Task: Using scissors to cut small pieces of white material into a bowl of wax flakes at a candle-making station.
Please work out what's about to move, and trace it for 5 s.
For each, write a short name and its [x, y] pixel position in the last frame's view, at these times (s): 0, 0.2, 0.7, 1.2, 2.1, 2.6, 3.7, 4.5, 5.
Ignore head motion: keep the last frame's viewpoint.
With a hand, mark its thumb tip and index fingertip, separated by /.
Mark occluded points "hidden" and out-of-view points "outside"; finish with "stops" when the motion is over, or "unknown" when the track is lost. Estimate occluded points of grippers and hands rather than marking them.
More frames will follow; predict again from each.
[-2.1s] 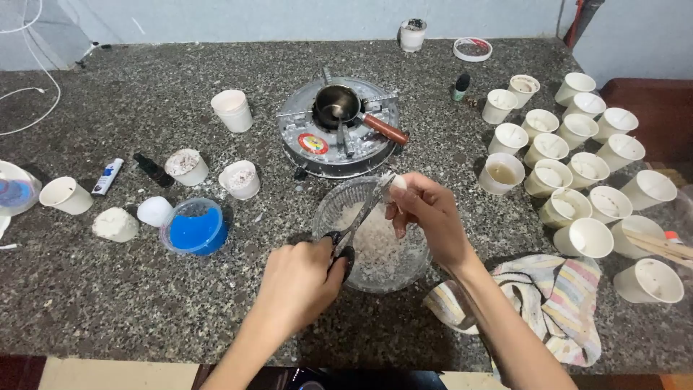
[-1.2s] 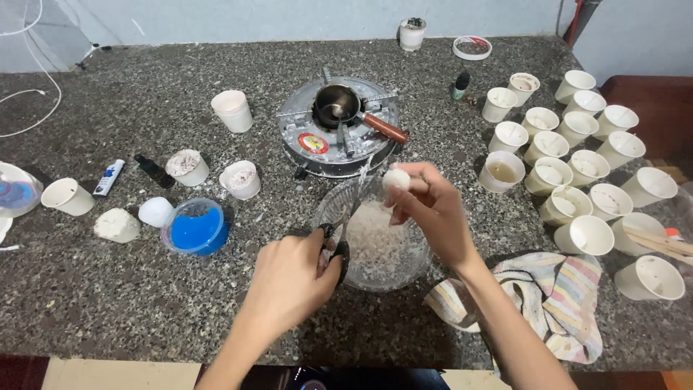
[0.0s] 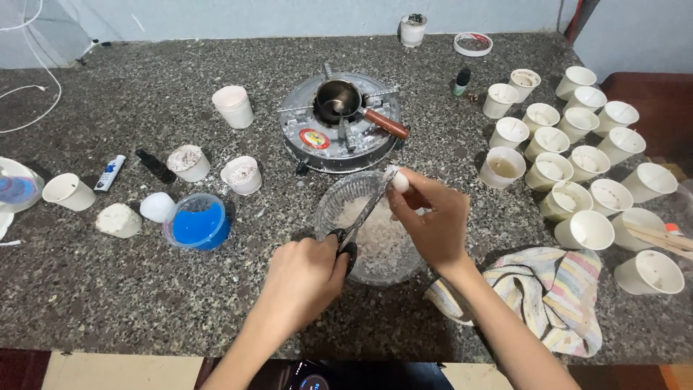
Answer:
small white wax candle piece: [397, 181] [392, 182] [397, 181] [401, 177] [389, 186] [383, 182] [386, 182] stops
left hand: [343, 252]/[326, 275] [356, 259]/[326, 270] [350, 256]/[329, 268] [346, 259]/[331, 281] [346, 255]/[326, 267] [354, 258]/[324, 265] [351, 267]/[325, 243] [346, 256]/[326, 237] [342, 257]/[326, 239]
right hand: [392, 187]/[385, 184] [393, 192]/[391, 173] [395, 194]/[397, 175] [397, 190]/[400, 165] [386, 203]/[391, 181] [386, 198]/[392, 190] [394, 196]/[391, 175] [384, 193]/[396, 173] [386, 196]/[393, 183]

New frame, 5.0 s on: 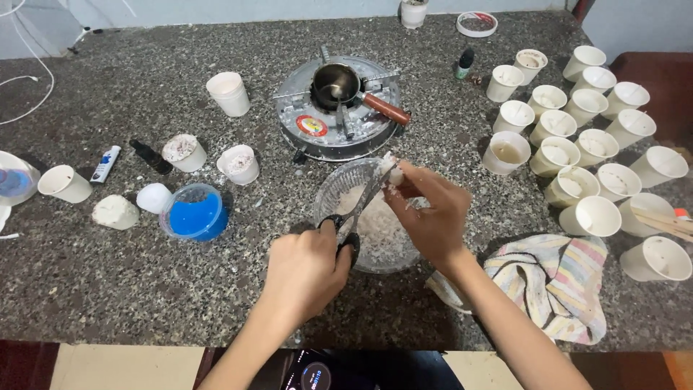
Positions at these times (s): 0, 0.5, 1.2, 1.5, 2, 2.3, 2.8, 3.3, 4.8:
black-handled scissors: [353, 216] [349, 218] [347, 217] [347, 207] [348, 214] [349, 213] [350, 216] [352, 216] [343, 203]
left hand: [343, 247]/[326, 229] [343, 251]/[326, 242] [334, 245]/[325, 235] [335, 247]/[316, 221] [332, 248]/[320, 228] [333, 241]/[320, 223] [334, 248]/[322, 238] [339, 258]/[325, 246] [329, 246]/[313, 220]
right hand: [386, 184]/[394, 171] [387, 183]/[396, 169] [384, 180]/[383, 164] [396, 167]/[377, 170] [391, 170]/[375, 173] [393, 169]/[378, 167] [392, 169]/[377, 173] [394, 181]/[377, 182] [395, 163]/[378, 174]

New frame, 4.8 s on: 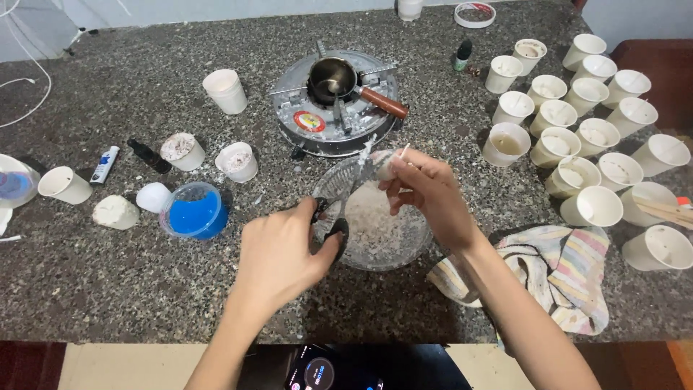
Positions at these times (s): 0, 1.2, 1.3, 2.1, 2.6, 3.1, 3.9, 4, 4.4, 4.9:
black-handled scissors: [343, 200] [347, 210] [349, 206] stops
left hand: [330, 244]/[313, 218] [328, 239]/[320, 223] [338, 248]/[320, 224] [330, 241]/[321, 224] [338, 245]/[327, 229] [343, 247]/[327, 229] [341, 239]/[330, 258] [340, 238]/[324, 259] [351, 240]/[327, 252] [346, 238]/[326, 251]
right hand: [395, 159]/[378, 170] [415, 151]/[391, 147] [413, 152]/[389, 148] [409, 151]/[387, 152] [411, 150]/[400, 165] [413, 151]/[398, 165] [412, 148]/[390, 171] [414, 147]/[386, 174] [396, 161]/[380, 165] [396, 160]/[399, 171]

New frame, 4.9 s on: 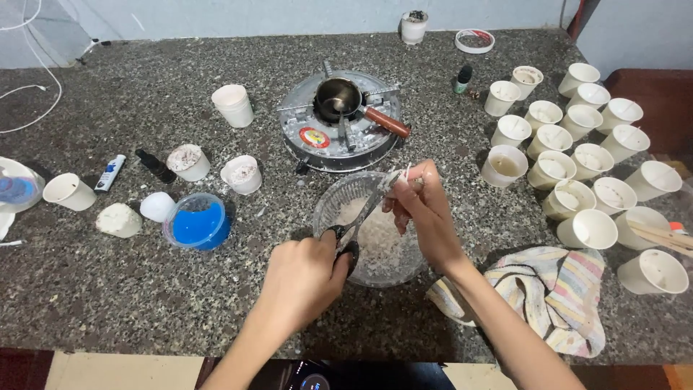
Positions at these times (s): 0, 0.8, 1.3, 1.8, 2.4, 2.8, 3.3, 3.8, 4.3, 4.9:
left hand: [346, 254]/[326, 265] [342, 254]/[324, 271] [346, 253]/[324, 268] [348, 265]/[329, 245] [341, 257]/[330, 247] [343, 259]/[330, 247] [342, 256]/[334, 248] [343, 255]/[330, 252] [342, 258]/[328, 261] [345, 265]/[322, 235]
right hand: [398, 179]/[401, 189] [396, 185]/[401, 192] [400, 178]/[398, 164] [403, 179]/[389, 169] [402, 179]/[402, 173] [390, 191]/[395, 182] [390, 186]/[405, 176] [389, 188]/[395, 180] [384, 190]/[390, 169] [405, 186]/[377, 186]

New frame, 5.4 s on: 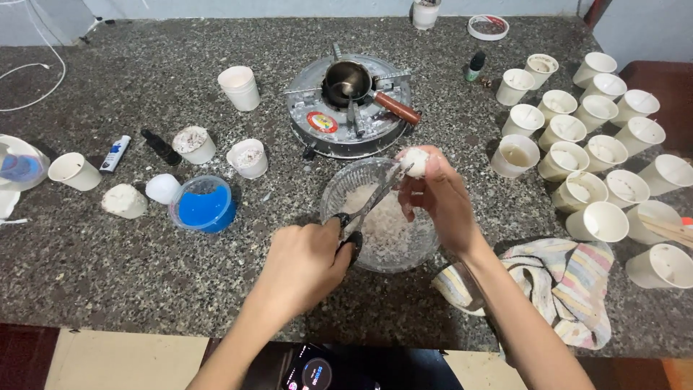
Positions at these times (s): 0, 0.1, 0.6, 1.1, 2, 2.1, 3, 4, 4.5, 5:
black-handled scissors: [361, 213] [361, 215] [363, 211] [363, 219] [367, 217] [366, 217] [372, 217] stops
small white wax candle piece: [415, 163] [418, 159] [398, 175] [413, 171] [413, 172] [413, 171] [416, 173] [410, 178] [412, 179] [417, 176]
left hand: [343, 244]/[333, 228] [343, 243]/[337, 233] [352, 247]/[337, 225] [348, 248]/[340, 241] [359, 250]/[333, 258] [356, 248]/[332, 258] [366, 250]/[338, 257] [367, 257]/[349, 247] [369, 258]/[352, 237] [371, 254]/[343, 257]
right hand: [435, 159]/[400, 163] [441, 154]/[402, 158] [423, 173]/[388, 186] [440, 164]/[395, 178] [434, 172]/[397, 182] [435, 170]/[398, 182] [440, 166]/[400, 178] [443, 171]/[395, 190] [443, 180]/[403, 192] [442, 175]/[406, 193]

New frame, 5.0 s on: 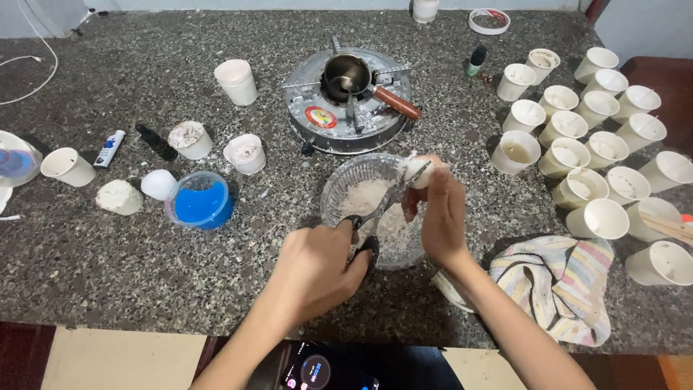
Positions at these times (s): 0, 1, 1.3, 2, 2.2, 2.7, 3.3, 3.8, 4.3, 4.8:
small white wax candle piece: [418, 172] [423, 162] [426, 157] [415, 166] [417, 162] [409, 169] [412, 168] [405, 170] [412, 163] [401, 167]
left hand: [370, 251]/[343, 254] [371, 247]/[355, 257] [370, 244]/[355, 267] [368, 246]/[349, 257] [365, 243]/[353, 257] [367, 246]/[346, 251] [367, 246]/[347, 256] [363, 250]/[344, 263] [361, 246]/[347, 266] [365, 250]/[342, 258]
right hand: [443, 171]/[406, 189] [434, 168]/[410, 156] [439, 161]/[418, 144] [412, 178]/[422, 172] [412, 176]/[425, 166] [416, 179]/[416, 175] [413, 177]/[422, 172] [409, 182]/[413, 171] [410, 174]/[420, 161] [403, 177]/[409, 165]

